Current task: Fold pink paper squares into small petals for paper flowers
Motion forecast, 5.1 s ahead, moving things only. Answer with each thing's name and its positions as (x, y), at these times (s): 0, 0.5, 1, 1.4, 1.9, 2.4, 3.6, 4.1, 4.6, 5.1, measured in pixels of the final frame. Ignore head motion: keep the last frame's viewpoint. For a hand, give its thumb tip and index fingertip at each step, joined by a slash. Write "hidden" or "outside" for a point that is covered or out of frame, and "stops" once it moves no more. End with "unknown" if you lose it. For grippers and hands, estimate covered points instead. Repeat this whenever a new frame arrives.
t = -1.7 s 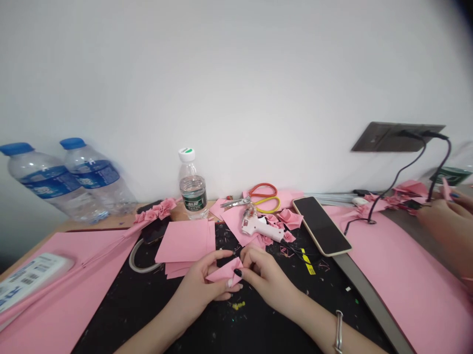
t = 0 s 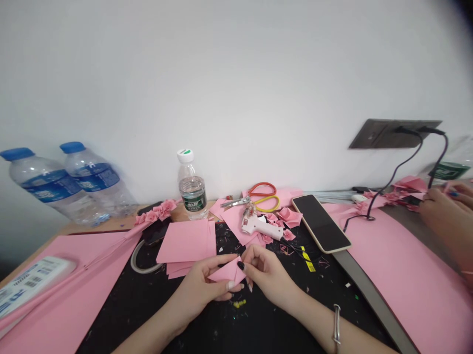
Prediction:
small folded pink paper: (229, 272) (229, 271) (229, 271) (230, 271) (230, 271) (227, 269) (232, 264) stops
left hand: (238, 281)/(238, 256) (236, 275)/(237, 255) (240, 280)/(233, 250) (239, 279)/(231, 251) (240, 280)/(233, 252) (238, 275)/(230, 250) (231, 271)/(224, 245) (229, 270)/(228, 249) (228, 266)/(225, 278) (232, 270)/(230, 278)
right hand: (238, 264)/(248, 269) (239, 261)/(250, 269) (239, 264)/(249, 269) (238, 263)/(248, 267) (239, 263)/(248, 263) (238, 268)/(248, 279) (238, 263)/(248, 266) (238, 267)/(246, 271) (238, 265)/(247, 273) (237, 268)/(243, 270)

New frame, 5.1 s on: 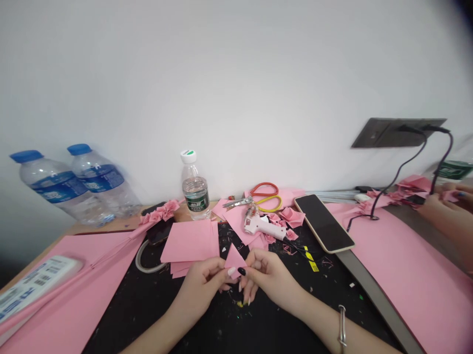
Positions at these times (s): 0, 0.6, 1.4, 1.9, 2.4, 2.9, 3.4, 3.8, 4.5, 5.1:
small folded pink paper: (235, 263) (236, 262) (234, 273) (232, 270) (228, 268) (238, 297) (237, 285) stops
left hand: (235, 269)/(234, 278) (235, 266)/(242, 271) (234, 264)/(243, 268) (233, 261)/(239, 266) (238, 271)/(241, 268) (245, 301)/(240, 255) (246, 290)/(239, 250) (241, 282)/(237, 250) (243, 284)/(240, 253) (243, 287)/(241, 256)
right hand: (240, 267)/(246, 269) (237, 273)/(248, 275) (251, 271)/(235, 265) (251, 272)/(231, 265) (253, 278)/(229, 268) (243, 281)/(252, 298) (246, 266)/(251, 291) (244, 277)/(248, 288) (245, 277)/(248, 292) (243, 274)/(250, 289)

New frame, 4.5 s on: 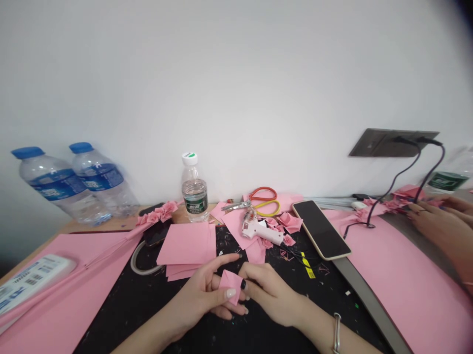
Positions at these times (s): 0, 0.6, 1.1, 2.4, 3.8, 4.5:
small folded pink paper: (231, 285) (232, 287) (234, 294) (234, 273) (234, 270) (235, 275)
left hand: (239, 289)/(237, 257) (239, 292)/(238, 260) (234, 276)/(234, 290) (231, 272)/(232, 276) (236, 275)/(228, 267) (237, 277)/(243, 268)
right hand: (242, 281)/(244, 297) (240, 278)/(246, 294) (245, 280)/(254, 291) (242, 270)/(240, 271) (250, 268)/(236, 260) (252, 271)/(237, 265)

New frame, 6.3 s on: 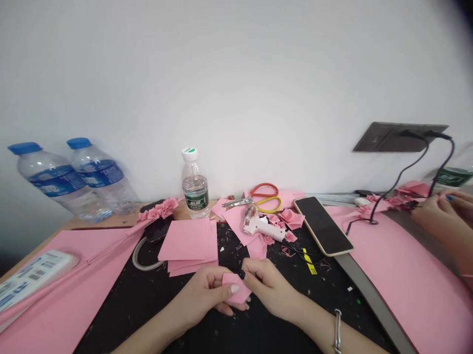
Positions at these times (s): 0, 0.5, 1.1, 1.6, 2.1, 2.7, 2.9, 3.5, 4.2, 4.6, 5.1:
small folded pink paper: (236, 288) (235, 288) (236, 285) (235, 270) (234, 269) (231, 268) (231, 269) (235, 269) stops
left hand: (243, 287)/(246, 293) (242, 286)/(246, 292) (241, 281)/(244, 287) (232, 268)/(234, 255) (227, 271)/(235, 254) (221, 268)/(231, 251) (221, 270)/(232, 256) (234, 263)/(235, 270) (236, 268)/(232, 278) (235, 268)/(226, 281) (237, 274)/(231, 282)
right hand: (245, 273)/(256, 287) (243, 273)/(257, 288) (245, 272)/(255, 287) (243, 268)/(246, 276) (240, 275)/(242, 279) (238, 279)/(240, 283) (240, 274)/(240, 279) (242, 266)/(240, 271) stops

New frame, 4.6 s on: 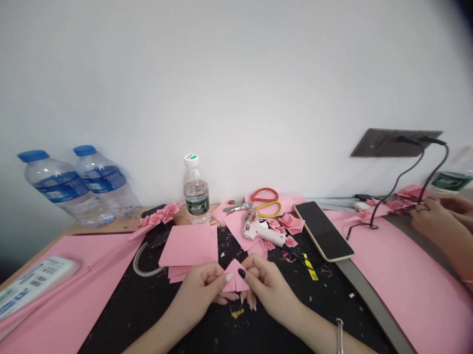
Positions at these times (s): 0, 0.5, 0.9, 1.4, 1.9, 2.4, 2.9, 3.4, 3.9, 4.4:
left hand: (236, 274)/(227, 287) (238, 280)/(232, 289) (239, 283)/(235, 294) (234, 276)/(235, 296) (234, 281)/(231, 307) (228, 268)/(229, 266) (234, 274)/(244, 274) (235, 275)/(244, 273) (238, 273)/(244, 273) (233, 268)/(239, 267)
right hand: (239, 270)/(241, 277) (240, 270)/(243, 278) (237, 278)/(246, 291) (242, 272)/(244, 282) (235, 307)/(246, 303) (243, 273)/(250, 295) (244, 282)/(238, 260) (251, 274)/(240, 258) (249, 271)/(239, 272) (249, 291)/(230, 266)

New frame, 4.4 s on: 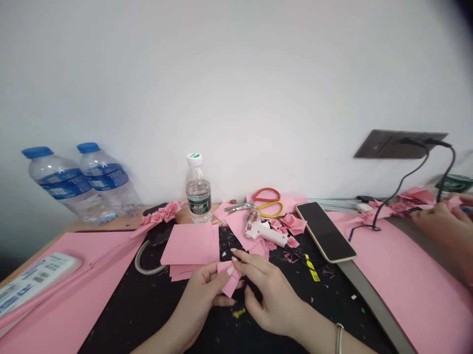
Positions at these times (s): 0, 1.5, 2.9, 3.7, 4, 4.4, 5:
small folded pink paper: (230, 277) (237, 294) (236, 273) (237, 272) (235, 272) stops
left hand: (235, 267)/(241, 266) (243, 286)/(243, 295) (231, 276)/(234, 258) (228, 275)/(236, 255) (225, 274)/(234, 257) stops
right hand: (252, 291)/(232, 265) (247, 277)/(257, 291) (244, 281)/(232, 278) (244, 280)/(232, 275) (243, 280)/(231, 276) (243, 284)/(230, 277) (243, 285)/(229, 282)

